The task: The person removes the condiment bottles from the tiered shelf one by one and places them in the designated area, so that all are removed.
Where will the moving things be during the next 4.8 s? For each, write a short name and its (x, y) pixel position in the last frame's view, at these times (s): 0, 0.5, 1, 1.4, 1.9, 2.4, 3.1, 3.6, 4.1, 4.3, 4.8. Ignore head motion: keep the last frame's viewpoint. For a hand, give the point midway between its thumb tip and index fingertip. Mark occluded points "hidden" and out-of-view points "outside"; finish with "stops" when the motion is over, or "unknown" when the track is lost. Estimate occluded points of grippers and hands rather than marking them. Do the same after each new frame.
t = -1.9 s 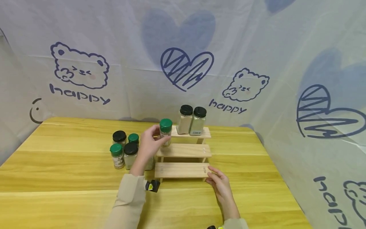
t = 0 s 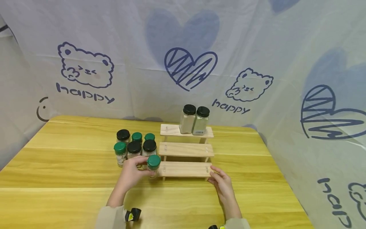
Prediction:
left hand: (156, 164) (153, 165) (152, 167) (150, 164) (145, 163) (148, 156) (161, 148) (167, 144) (170, 139) (171, 136) (176, 127)

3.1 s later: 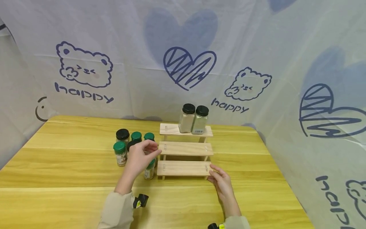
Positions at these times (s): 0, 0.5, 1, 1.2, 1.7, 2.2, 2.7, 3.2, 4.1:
left hand: (160, 147) (166, 143) (170, 139) (170, 135) (175, 126) (180, 121) (183, 116) stops

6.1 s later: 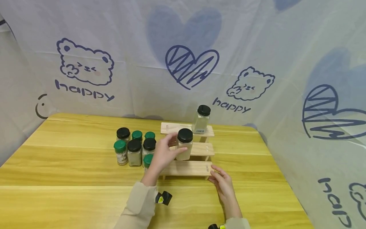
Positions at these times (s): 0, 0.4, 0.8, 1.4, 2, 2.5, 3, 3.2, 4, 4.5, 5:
black-capped jar of beige powder: (184, 144) (183, 151) (179, 156) (174, 166) (163, 171) (148, 171) (134, 170) stops
left hand: (183, 139) (182, 146) (178, 150) (174, 161) (162, 167) (148, 168) (135, 167) (135, 166) (135, 166) (136, 164) (134, 162)

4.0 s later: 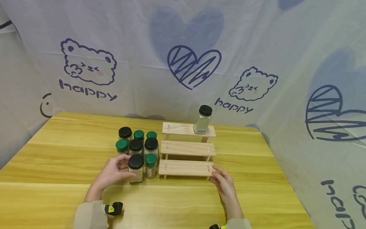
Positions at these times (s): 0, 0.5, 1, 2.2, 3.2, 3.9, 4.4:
left hand: (137, 165) (138, 163) (136, 161) (134, 157) (157, 157) (172, 151) (181, 145)

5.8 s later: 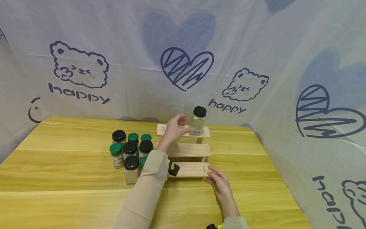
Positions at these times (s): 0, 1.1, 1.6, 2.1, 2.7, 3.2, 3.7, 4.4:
black-capped jar with barcode label: (198, 121) (198, 121) (197, 121) (195, 122) (191, 127) (188, 132) (183, 139) (179, 152)
left hand: (189, 121) (195, 119) (195, 123) (194, 121) (190, 125) (187, 131) (183, 137) (179, 151)

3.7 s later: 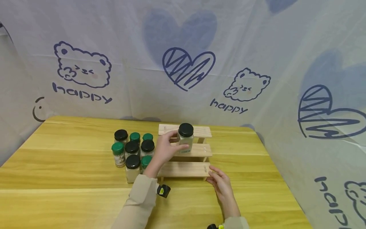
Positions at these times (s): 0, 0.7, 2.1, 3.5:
black-capped jar with barcode label: (185, 139) (180, 151) (157, 176) (113, 173)
left hand: (185, 137) (180, 150) (159, 176) (116, 171)

